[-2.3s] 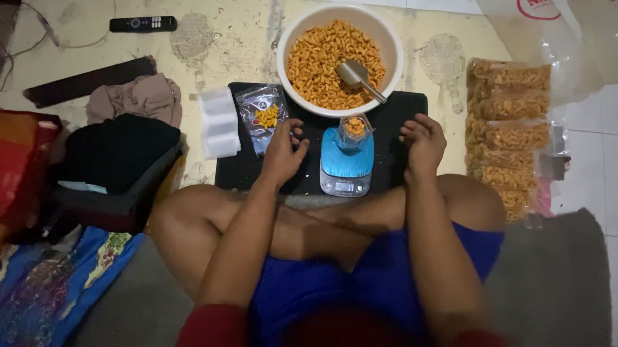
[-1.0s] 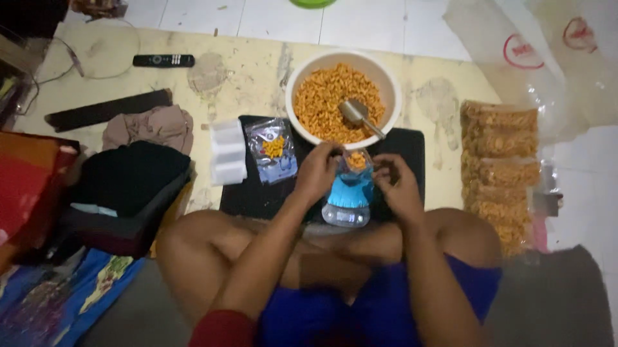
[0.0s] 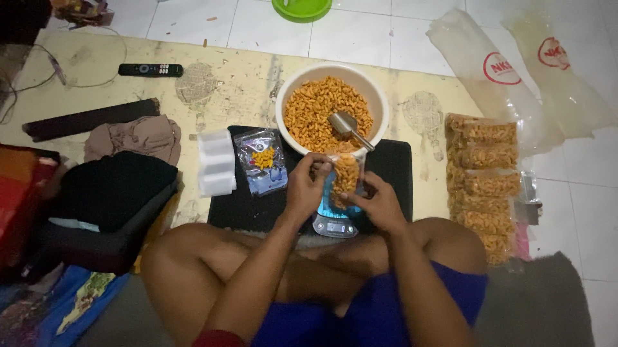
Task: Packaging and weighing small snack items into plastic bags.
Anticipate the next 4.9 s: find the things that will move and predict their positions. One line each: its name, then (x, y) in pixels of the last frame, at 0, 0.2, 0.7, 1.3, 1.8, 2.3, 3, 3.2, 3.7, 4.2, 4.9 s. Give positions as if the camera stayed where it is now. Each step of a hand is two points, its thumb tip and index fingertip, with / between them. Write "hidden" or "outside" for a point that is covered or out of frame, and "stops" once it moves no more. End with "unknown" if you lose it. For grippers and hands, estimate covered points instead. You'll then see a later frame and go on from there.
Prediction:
clear bag filled with orange snacks: (345, 181) (339, 183) (347, 180) (390, 169) (403, 154) (401, 157) (410, 149) (399, 155) (417, 153) (408, 155) (408, 155)
left hand: (330, 165)/(329, 163) (326, 164)/(324, 161) (353, 196)/(344, 171) (355, 203)/(334, 149) (331, 170)/(313, 145) (333, 170)/(314, 145) (330, 170)/(316, 147) stops
right hand: (345, 197)/(347, 182) (355, 189)/(356, 171) (362, 183)/(362, 178) (380, 182)/(386, 162) (389, 157)/(402, 147) (390, 157)/(404, 148) (397, 151)/(411, 141) (390, 154)/(403, 146) (402, 151)/(419, 145) (396, 157)/(414, 153) (393, 157)/(405, 156)

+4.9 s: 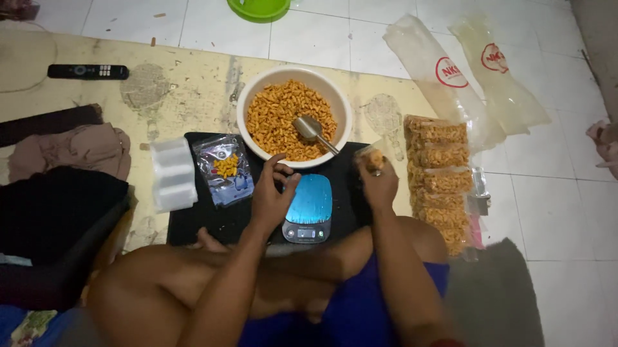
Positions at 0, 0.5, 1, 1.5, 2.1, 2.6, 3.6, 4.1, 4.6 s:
clear bag filled with orange snacks: (372, 159) (365, 165) (327, 191) (398, 155) (369, 162) (326, 191) (268, 193) (276, 189) (277, 191)
left hand: (299, 178)/(283, 156) (298, 179)/(284, 157) (327, 218)/(322, 182) (319, 198)/(301, 164) (309, 187)/(294, 161) (312, 190)/(300, 159) (286, 200)/(279, 177) (290, 201)/(279, 168) (293, 202)/(283, 171)
right hand: (358, 161)/(368, 159) (354, 168)/(369, 162) (325, 207)/(325, 177) (382, 159)/(398, 149) (359, 164)/(375, 151) (335, 193)/(345, 171) (299, 193)/(297, 187) (302, 191)/(300, 176) (307, 188)/(306, 183)

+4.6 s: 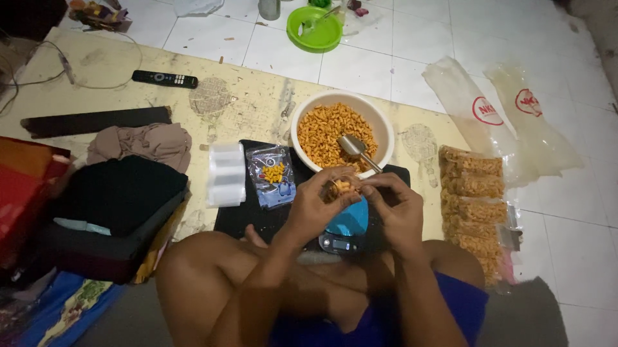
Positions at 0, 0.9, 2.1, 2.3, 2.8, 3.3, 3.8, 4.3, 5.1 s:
clear bag filled with orange snacks: (342, 188) (351, 202) (366, 214) (367, 214) (368, 213) (370, 214) (341, 215) (337, 201) (418, 218)
left hand: (357, 197)/(349, 171) (352, 192)/(345, 188) (351, 203)/(346, 203) (352, 205)/(345, 206) (350, 208)/(345, 208) (347, 210)/(345, 210) (343, 200)/(347, 195) (336, 191)/(332, 183) (394, 226)/(390, 213)
right hand: (367, 189)/(366, 184) (359, 184)/(361, 183) (377, 185)/(375, 183) (381, 186)/(378, 182) (380, 182)/(379, 182) (381, 184)/(381, 183) (373, 192)/(368, 194) (341, 222)/(345, 204) (456, 224)/(451, 215)

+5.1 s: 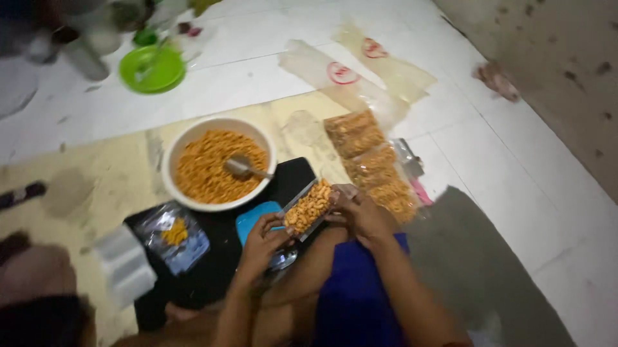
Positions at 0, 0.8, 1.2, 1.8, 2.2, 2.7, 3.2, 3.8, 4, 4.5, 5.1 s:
clear bag filled with orange snacks: (309, 207) (383, 169) (371, 182) stops
empty clear plastic bag: hidden hidden hidden hidden hidden (113, 260) (120, 253) (140, 260) (136, 244) (166, 228) (174, 225)
left hand: (289, 230)/(284, 217) (370, 180)/(360, 173) (329, 184)/(323, 180) (122, 246)/(106, 233) (122, 263)/(109, 264) (131, 246)/(113, 261) (80, 244)/(73, 243) (126, 243)/(131, 238) (115, 239)/(93, 234) (157, 231)/(157, 225) (168, 233)/(174, 228)
right hand: (335, 197)/(333, 189) (404, 170)/(417, 154) (399, 157)/(407, 145) (207, 247)/(206, 241) (139, 246)/(146, 238) (103, 255)/(100, 243) (113, 218)/(112, 210) (143, 221)/(139, 214) (148, 229)/(145, 222) (167, 240)/(163, 232) (177, 240)/(179, 228)

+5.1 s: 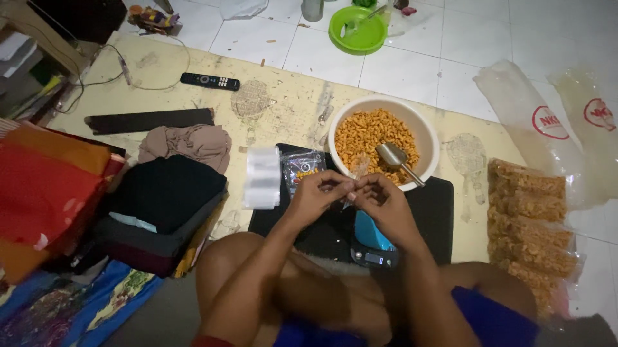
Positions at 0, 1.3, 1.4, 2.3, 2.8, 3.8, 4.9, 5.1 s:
empty clear plastic bag: (355, 183) (402, 213) (401, 214) (392, 224) (394, 209) (390, 235) (391, 183) (387, 184)
left hand: (348, 186)/(350, 184) (402, 203)/(406, 172) (401, 207)/(405, 175) (395, 206)/(399, 169) (389, 193)/(390, 182) (397, 202)/(397, 197) (386, 191)/(375, 162) (378, 180)/(371, 162)
right hand: (354, 197)/(358, 188) (402, 216)/(402, 207) (400, 218)/(398, 203) (393, 209)/(387, 207) (400, 203)/(403, 188) (383, 220)/(375, 216) (412, 194)/(399, 184) (409, 195)/(397, 183)

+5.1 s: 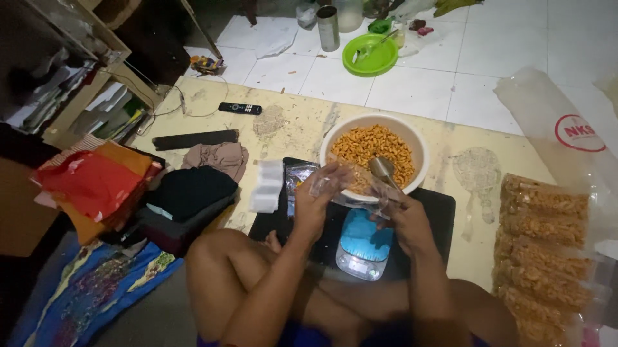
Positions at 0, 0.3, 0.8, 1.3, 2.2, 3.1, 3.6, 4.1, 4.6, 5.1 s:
empty clear plastic bag: (356, 186) (354, 190) (345, 192) (344, 189) (341, 196) (336, 199) (334, 202) (347, 189) (343, 193) (339, 199)
left hand: (336, 180)/(337, 165) (329, 178)/(330, 174) (320, 174)/(323, 172) (307, 176)/(305, 172) (310, 177)/(304, 177) (307, 186)/(302, 187) (304, 184)/(300, 182) (310, 187)/(308, 180) (310, 183)/(305, 181) (308, 189)/(306, 185)
right hand: (383, 199)/(377, 187) (372, 204)/(366, 192) (363, 206)/(360, 192) (367, 209)/(369, 191) (363, 211)/(366, 190) (366, 207)/(361, 200) (364, 214)/(361, 206) (371, 207)/(369, 200) (365, 210)/(365, 197) (364, 210)/(364, 206)

